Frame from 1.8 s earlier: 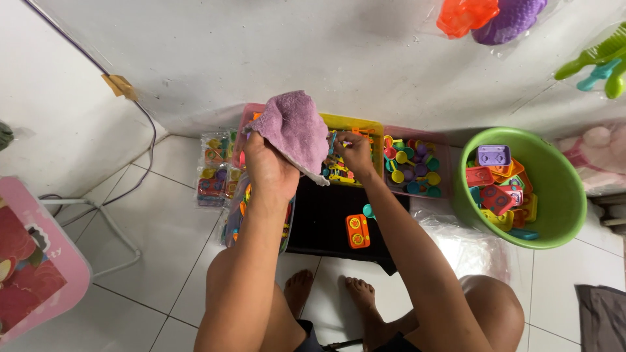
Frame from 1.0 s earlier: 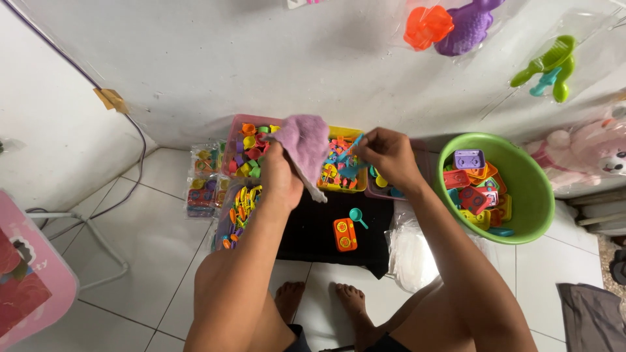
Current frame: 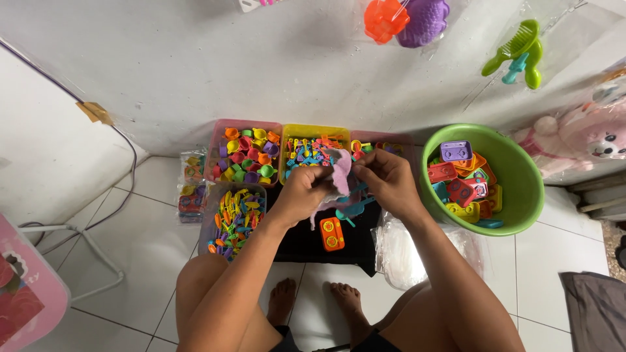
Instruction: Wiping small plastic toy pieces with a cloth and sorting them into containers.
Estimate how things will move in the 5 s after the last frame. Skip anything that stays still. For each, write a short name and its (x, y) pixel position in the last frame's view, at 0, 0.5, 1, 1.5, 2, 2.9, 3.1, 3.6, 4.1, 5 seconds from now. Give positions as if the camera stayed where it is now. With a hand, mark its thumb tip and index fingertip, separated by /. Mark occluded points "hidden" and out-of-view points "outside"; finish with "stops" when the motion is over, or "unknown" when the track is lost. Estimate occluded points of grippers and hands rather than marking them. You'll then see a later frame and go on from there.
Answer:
purple and grey cloth: (336, 178) (336, 186) (329, 176) (328, 177) (329, 174) (333, 180) (333, 179) (340, 184) (331, 182) (332, 190)
blue toy cutlery set: (352, 197) (357, 176) (346, 185) (353, 177) (350, 178) (353, 178) (351, 179) (359, 174) (349, 177) (353, 177)
left hand: (337, 185)/(345, 179) (323, 158)/(336, 159) (340, 176)/(331, 175) (338, 178)/(328, 175) (350, 181)/(338, 179) (348, 179)/(343, 174) (348, 181)/(340, 174) (345, 184)/(346, 169) (348, 183)/(339, 173) (355, 183)/(342, 175)
right hand: (357, 169)/(356, 169) (369, 153)/(367, 154) (352, 175)/(354, 161) (366, 169)/(372, 167) (358, 174)/(362, 172) (362, 170)/(365, 170) (359, 172)/(363, 171) (364, 169)/(371, 168) (351, 177)/(356, 175) (357, 180)/(359, 177)

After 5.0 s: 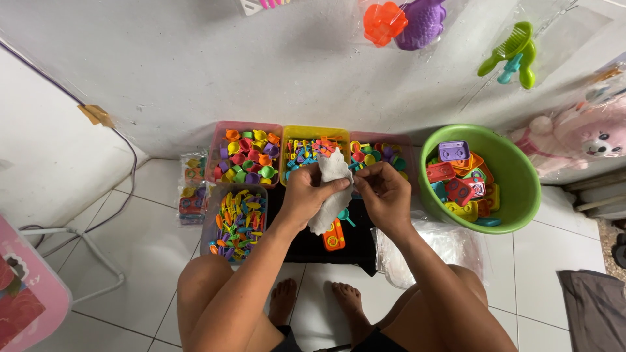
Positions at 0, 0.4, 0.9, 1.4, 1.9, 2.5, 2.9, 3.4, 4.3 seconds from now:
purple and grey cloth: (333, 190) (332, 184) (327, 181) (336, 178) (335, 180) (334, 181) (328, 169) (337, 172) (343, 183)
blue toy cutlery set: (353, 176) (353, 174) (349, 164) (349, 157) (350, 158) (345, 157) (363, 156) (354, 153) (372, 171)
left hand: (355, 182)/(343, 174) (348, 178)/(336, 175) (344, 171)/(332, 165) (358, 182)/(346, 173) (350, 178)/(342, 176) (332, 169)/(328, 184) (318, 164)/(321, 163) (313, 165)/(332, 159) (331, 160)/(354, 170)
right hand: (357, 179)/(359, 177) (359, 173)/(363, 171) (348, 185)/(352, 172) (353, 178)/(354, 170) (355, 179)/(349, 170) (362, 175)/(361, 169) (376, 162)/(375, 157) (362, 166)/(365, 167) (354, 175)/(358, 170)

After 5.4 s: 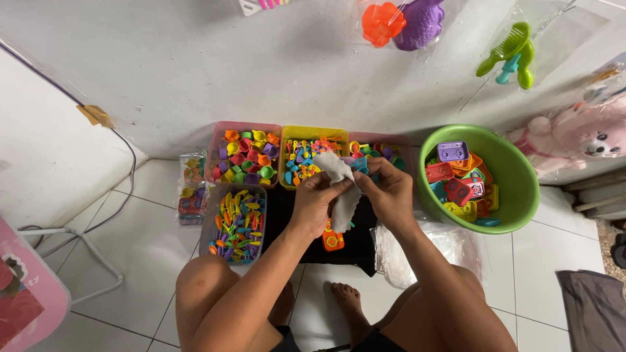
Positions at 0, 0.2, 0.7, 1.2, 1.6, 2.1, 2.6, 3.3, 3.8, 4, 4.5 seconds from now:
purple and grey cloth: (341, 186) (340, 183) (339, 182) (342, 183) (343, 185) (339, 183) (281, 166) (150, 137) (159, 134) (152, 133) (190, 136)
blue toy cutlery set: (360, 166) (359, 162) (361, 169) (363, 163) (365, 166) (360, 173) (353, 185) (311, 218) (317, 221) stops
left hand: (353, 181)/(345, 176) (350, 181)/(345, 178) (336, 167)/(342, 172) (361, 182)/(348, 180) (359, 187)/(348, 180) (349, 191)/(346, 183) (256, 137)/(257, 144) (149, 132)/(150, 129) (108, 141)/(123, 133) (111, 139)/(125, 131) (167, 133)/(176, 127)
right hand: (353, 176)/(356, 177) (354, 173)/(356, 177) (353, 170)/(354, 168) (358, 171)/(360, 167) (363, 171)/(365, 166) (360, 172)/(360, 169) (344, 183)/(349, 178) (277, 196)/(285, 193) (248, 158)/(249, 155) (245, 153)/(246, 156) (270, 146)/(271, 134)

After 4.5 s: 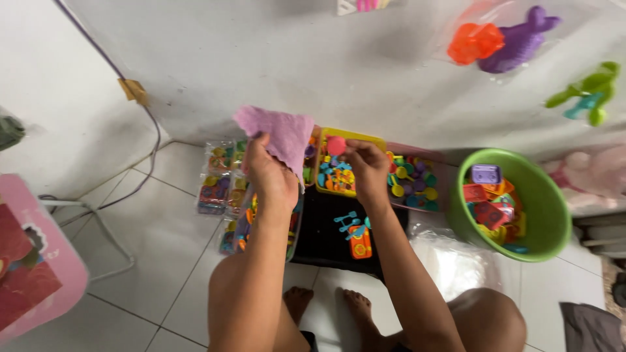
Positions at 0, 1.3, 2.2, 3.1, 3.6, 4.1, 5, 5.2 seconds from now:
purple and grey cloth: (280, 135) (419, 198) (408, 190) (418, 209) (411, 211) (422, 198) (421, 213) (428, 208)
red toy cup: (336, 146) (421, 183) (432, 180) (436, 204) (435, 202) (438, 196) (426, 187) (429, 181)
left hand: (262, 129)/(266, 124) (433, 192)/(420, 185) (385, 170)/(399, 182) (426, 190)/(426, 212) (419, 189)/(424, 193) (437, 203)/(433, 190) (427, 183)/(420, 179) (424, 179)/(418, 179)
right hand: (346, 152)/(350, 140) (430, 204)/(458, 184) (431, 188)/(436, 168) (426, 210)/(442, 188) (427, 211)/(444, 186) (431, 207)/(453, 178) (454, 190)/(429, 198) (441, 201)/(436, 208)

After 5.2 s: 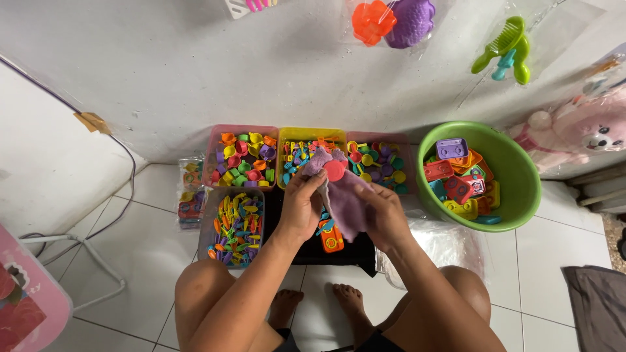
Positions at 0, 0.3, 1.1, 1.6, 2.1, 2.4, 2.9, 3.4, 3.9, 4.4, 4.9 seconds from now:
purple and grey cloth: (342, 196) (353, 190) (353, 187) (357, 182) (359, 175) (360, 175) (345, 196) (349, 183) (330, 184) (353, 181) (355, 176)
red toy cup: (334, 170) (343, 183) hidden hidden (347, 180) (339, 181) (341, 178) (344, 175) (342, 178) (340, 180) (345, 187)
left hand: (329, 168)/(323, 169) (342, 182)/(335, 182) (345, 195)/(349, 195) (345, 189)/(347, 175) (345, 198)/(355, 178) (345, 194)/(349, 172) (340, 180)/(344, 187) (346, 193)/(348, 170) (330, 167)/(328, 188) (350, 191)/(345, 170) (347, 188)/(348, 182)
right hand: (360, 187)/(356, 194) (385, 161)/(370, 181) (365, 182)/(355, 185) (372, 177)/(359, 191) (363, 186)/(354, 179) (372, 176)/(359, 170) (344, 197)/(342, 197) (348, 194)/(343, 188) (334, 200)/(336, 185) (357, 190)/(348, 191) (360, 186)/(353, 172)

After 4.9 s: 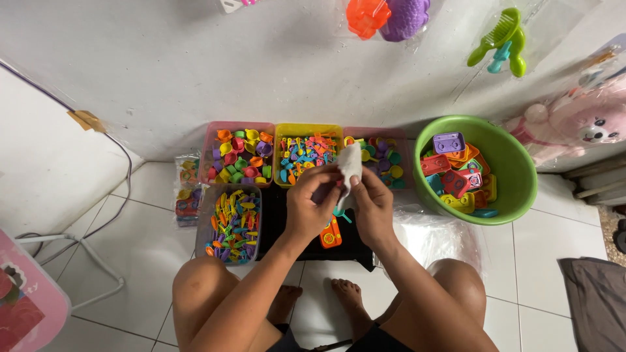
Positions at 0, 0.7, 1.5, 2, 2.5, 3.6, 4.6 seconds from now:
purple and grey cloth: (349, 171) (360, 171) (358, 180) (353, 175) (338, 185) (359, 172) (361, 179)
left hand: (341, 184)/(342, 178) (344, 195)/(350, 185) (345, 186)/(346, 174) (349, 189)/(346, 187) (328, 168)/(330, 183) (346, 188)/(330, 173) (346, 191)/(346, 167)
right hand: (355, 181)/(348, 167) (364, 173)/(358, 166) (361, 176)/(361, 170) (355, 174)/(362, 171) (347, 183)/(340, 174) (356, 181)/(349, 171) (358, 179)/(359, 182)

